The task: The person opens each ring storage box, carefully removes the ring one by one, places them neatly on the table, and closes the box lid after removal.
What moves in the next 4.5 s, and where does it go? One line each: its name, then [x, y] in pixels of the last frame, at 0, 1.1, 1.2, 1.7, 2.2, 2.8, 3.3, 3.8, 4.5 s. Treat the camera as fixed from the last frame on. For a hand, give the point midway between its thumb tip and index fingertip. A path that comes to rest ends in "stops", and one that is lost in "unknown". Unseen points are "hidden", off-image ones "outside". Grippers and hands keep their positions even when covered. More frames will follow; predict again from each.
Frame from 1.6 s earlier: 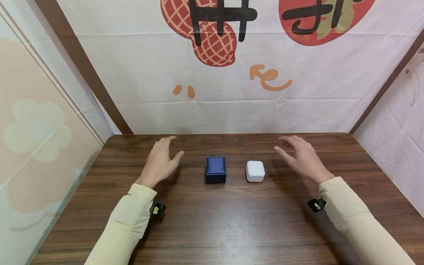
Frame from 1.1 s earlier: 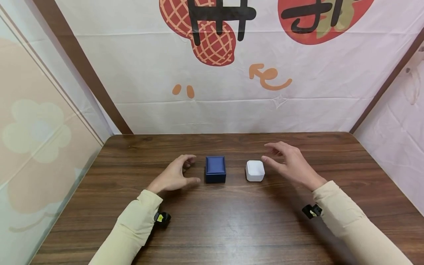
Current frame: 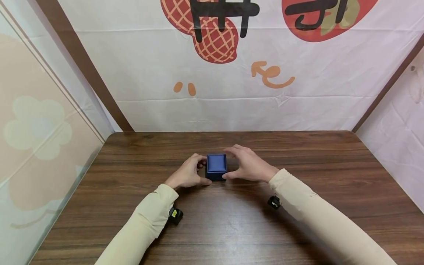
right hand: [214, 163] [212, 156] [213, 154] [213, 150] [215, 148] [214, 166] [210, 170] stops

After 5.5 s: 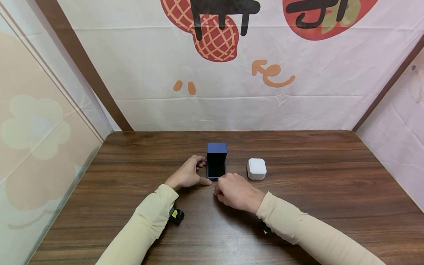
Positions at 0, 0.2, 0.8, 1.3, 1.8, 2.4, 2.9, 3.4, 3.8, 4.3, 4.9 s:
right hand: [212, 196] [212, 197] [210, 196] [208, 195] [210, 172] [216, 144] [213, 149] [213, 149] [212, 155] [212, 168] [218, 161]

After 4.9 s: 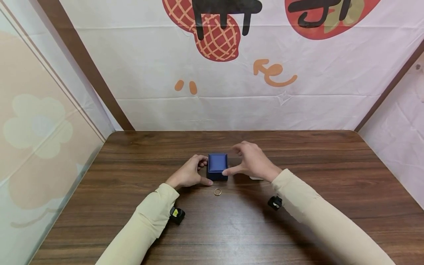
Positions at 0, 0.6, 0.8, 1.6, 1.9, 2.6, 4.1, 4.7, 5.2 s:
white ring box: [256, 177] [256, 177] [256, 177] [262, 168] [263, 167] [261, 164] [262, 161] stops
left hand: [202, 171] [209, 158] [221, 156] [248, 170] stops
right hand: [219, 161] [255, 164] [255, 169] [252, 173] stops

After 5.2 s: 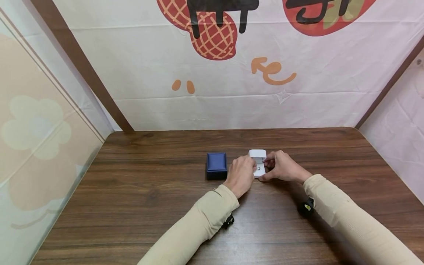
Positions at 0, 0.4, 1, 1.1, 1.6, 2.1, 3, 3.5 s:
silver ring: [258, 169] [257, 168] [257, 176] [258, 184] [261, 198] stops
left hand: [245, 170] [245, 169] [246, 178] [247, 183] [245, 191] [246, 187] [246, 153] [245, 153]

